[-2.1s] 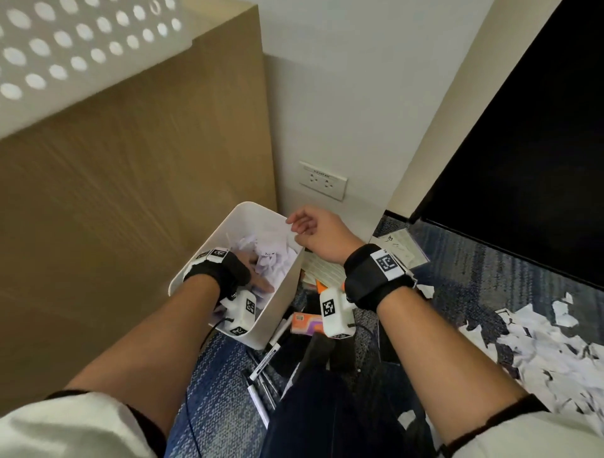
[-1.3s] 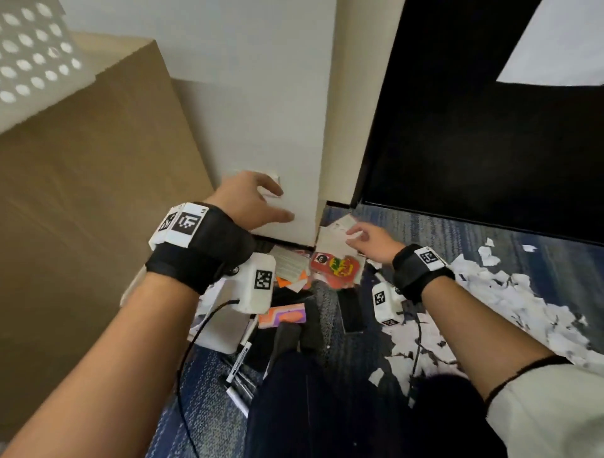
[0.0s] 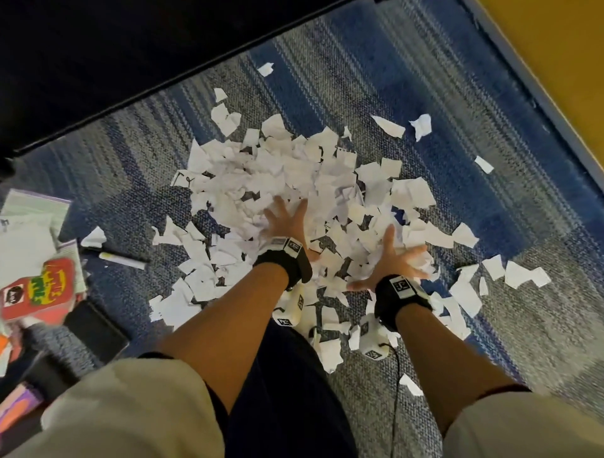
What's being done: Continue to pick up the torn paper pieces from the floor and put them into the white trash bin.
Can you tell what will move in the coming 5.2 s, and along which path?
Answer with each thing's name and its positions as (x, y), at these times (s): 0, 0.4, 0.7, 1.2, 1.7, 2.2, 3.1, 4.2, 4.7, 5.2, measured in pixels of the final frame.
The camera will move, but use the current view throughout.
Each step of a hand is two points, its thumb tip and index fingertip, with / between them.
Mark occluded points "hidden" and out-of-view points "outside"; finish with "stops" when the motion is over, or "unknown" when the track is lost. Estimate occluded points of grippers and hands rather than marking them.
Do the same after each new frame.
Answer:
handful of torn white paper: hidden (277, 199) (240, 198) (176, 226) (163, 239) (164, 257) outside outside outside hidden
handful of torn white paper: hidden hidden (386, 242) (297, 251) (363, 242) (373, 242) (123, 230) outside outside hidden
left hand: (318, 259)/(304, 202) (296, 213)/(285, 204) (253, 197)/(247, 203) (187, 223)/(184, 232) (165, 243)/(174, 256) (173, 258)/(174, 267) outside outside outside outside
right hand: (346, 284)/(396, 224) (347, 284)/(398, 223) (344, 272)/(382, 229) (278, 288)/(284, 248) (348, 247)/(349, 256) (352, 256)/(394, 236) (32, 265)/(106, 215) outside outside outside

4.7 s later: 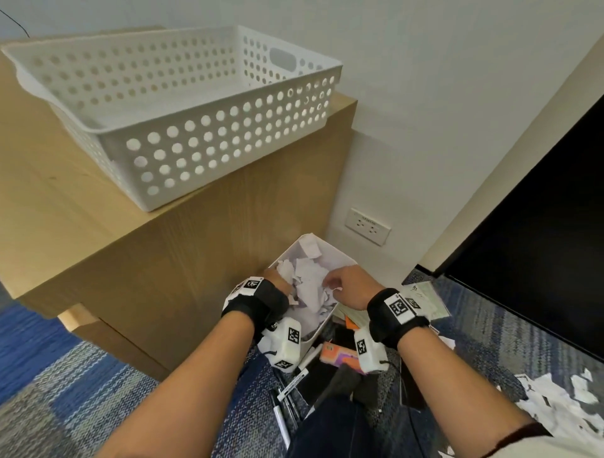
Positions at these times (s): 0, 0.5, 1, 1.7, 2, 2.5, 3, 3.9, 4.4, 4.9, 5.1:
left hand: (295, 289)/(285, 281) (314, 272)/(301, 256) (314, 317)/(308, 291) (329, 304)/(313, 292) (351, 264)/(344, 257) (546, 381)/(541, 367) outside/(590, 443) outside outside outside outside
right hand: (337, 288)/(324, 288) (342, 278)/(347, 259) (341, 279)/(347, 260) (343, 280)/(350, 261) (372, 278)/(372, 268) outside outside outside outside outside outside

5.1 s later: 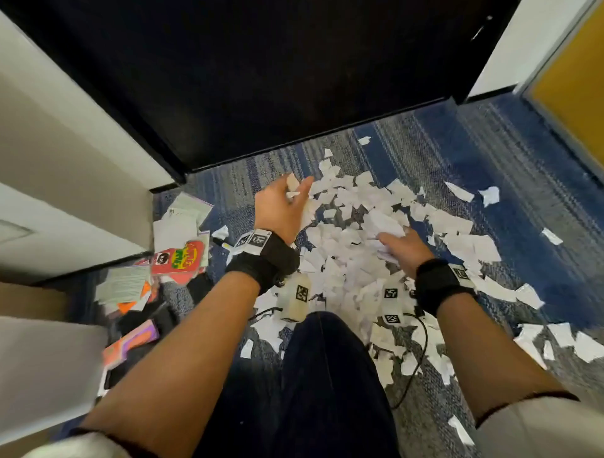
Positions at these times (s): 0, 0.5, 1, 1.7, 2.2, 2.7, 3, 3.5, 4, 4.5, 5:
handful of torn white paper: (382, 228) (138, 206) outside outside hidden hidden hidden hidden hidden hidden hidden
handful of torn white paper: (295, 190) outside outside outside hidden hidden hidden hidden hidden hidden hidden
handful of torn white paper: hidden hidden hidden hidden hidden hidden hidden hidden hidden (365, 247) (370, 259)
handful of torn white paper: hidden hidden hidden hidden hidden hidden hidden hidden (365, 274) (396, 269) (397, 271)
left hand: (309, 176)/(299, 191) outside outside outside outside outside (152, 262)/(122, 247) (306, 284)/(289, 252) (352, 283)/(346, 228) (364, 277)/(372, 254) (379, 272)/(381, 257)
right hand: (376, 240)/(381, 230) (141, 222)/(124, 204) outside outside outside (67, 266)/(62, 254) (243, 241)/(256, 214) (354, 299)/(375, 262) (367, 288)/(373, 280) (393, 279)/(409, 274) (400, 279)/(402, 273)

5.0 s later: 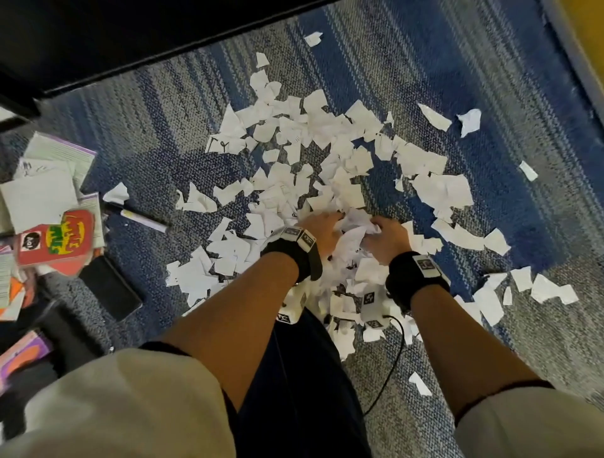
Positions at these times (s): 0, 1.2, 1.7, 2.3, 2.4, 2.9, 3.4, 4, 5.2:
handful of torn white paper: (326, 215) (322, 220) (169, 188) hidden hidden outside outside hidden hidden
handful of torn white paper: (359, 228) (372, 252) (349, 223) outside hidden outside outside hidden hidden
left hand: (337, 232)/(339, 211) (337, 240)/(319, 242) (195, 191)/(191, 238) unknown
right hand: (362, 238)/(364, 228) (365, 258)/(368, 250) (348, 240)/(349, 239) outside unknown

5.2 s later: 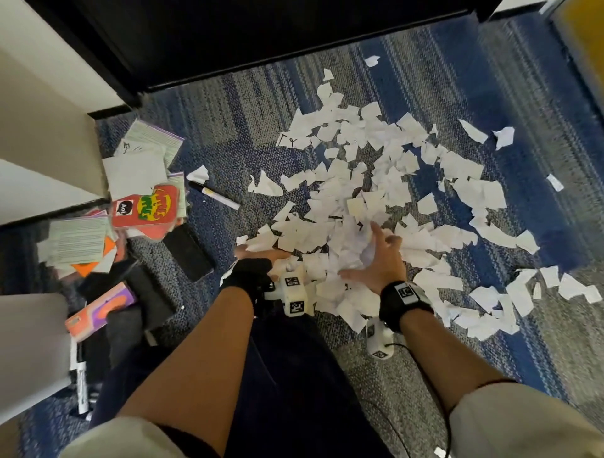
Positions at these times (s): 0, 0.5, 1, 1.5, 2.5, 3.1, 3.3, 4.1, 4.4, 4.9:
handful of torn white paper: (366, 242) (403, 227) (412, 233) (413, 232) (413, 231) (414, 231) (415, 232) (403, 231) (305, 181) outside
handful of torn white paper: hidden hidden (309, 203) (353, 199) (331, 214) (343, 180) (342, 171) (255, 183) (104, 194) outside
left hand: (284, 257)/(273, 256) (293, 240)/(254, 229) (356, 236)/(314, 193) (369, 228)/(367, 206) (357, 249)/(328, 195) (344, 198)/(351, 172) (338, 182)/(347, 171) (263, 183)/(252, 196) (111, 192)/(130, 218) outside
right hand: (340, 274)/(372, 225) (405, 236)/(405, 225) (416, 246)/(422, 230) (412, 249)/(418, 231) (418, 242)/(418, 233) (413, 243)/(418, 232) (414, 243)/(419, 231) (400, 240)/(403, 239) (296, 193)/(293, 185) outside

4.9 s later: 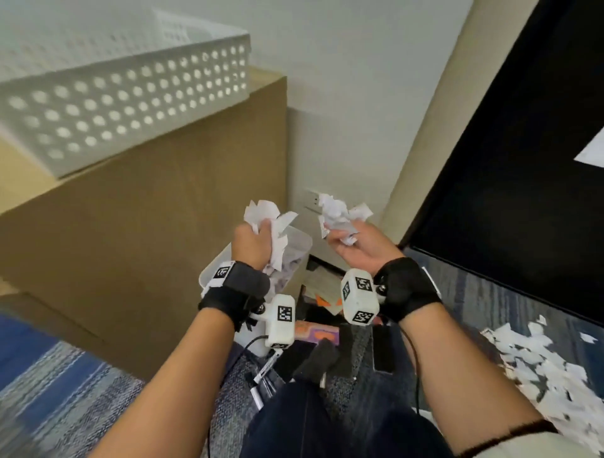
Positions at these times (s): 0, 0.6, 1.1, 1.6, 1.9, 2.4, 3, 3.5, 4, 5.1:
handful of torn white paper: (341, 218) (274, 255) hidden hidden hidden hidden hidden hidden hidden hidden
handful of torn white paper: (270, 224) (253, 248) hidden hidden hidden hidden hidden hidden hidden hidden
handful of torn white paper: hidden hidden hidden hidden (482, 427) (509, 434) outside outside outside (451, 435)
handful of torn white paper: hidden hidden hidden hidden hidden hidden (528, 406) (554, 409) (524, 380) (461, 377)
left hand: (268, 219)/(267, 237) (250, 255)/(253, 238) (322, 233)/(323, 223) (462, 363)/(467, 361) (453, 360)/(454, 365) (475, 405)/(465, 358) (533, 456)/(535, 403) (569, 443)/(564, 413) (523, 382)/(510, 375) (465, 372)/(460, 383)
right hand: (333, 227)/(330, 213) (293, 248)/(276, 240) (385, 274)/(380, 263) outside/(523, 435) outside/(467, 404) (514, 441)/(505, 432) outside outside outside outside/(454, 442)

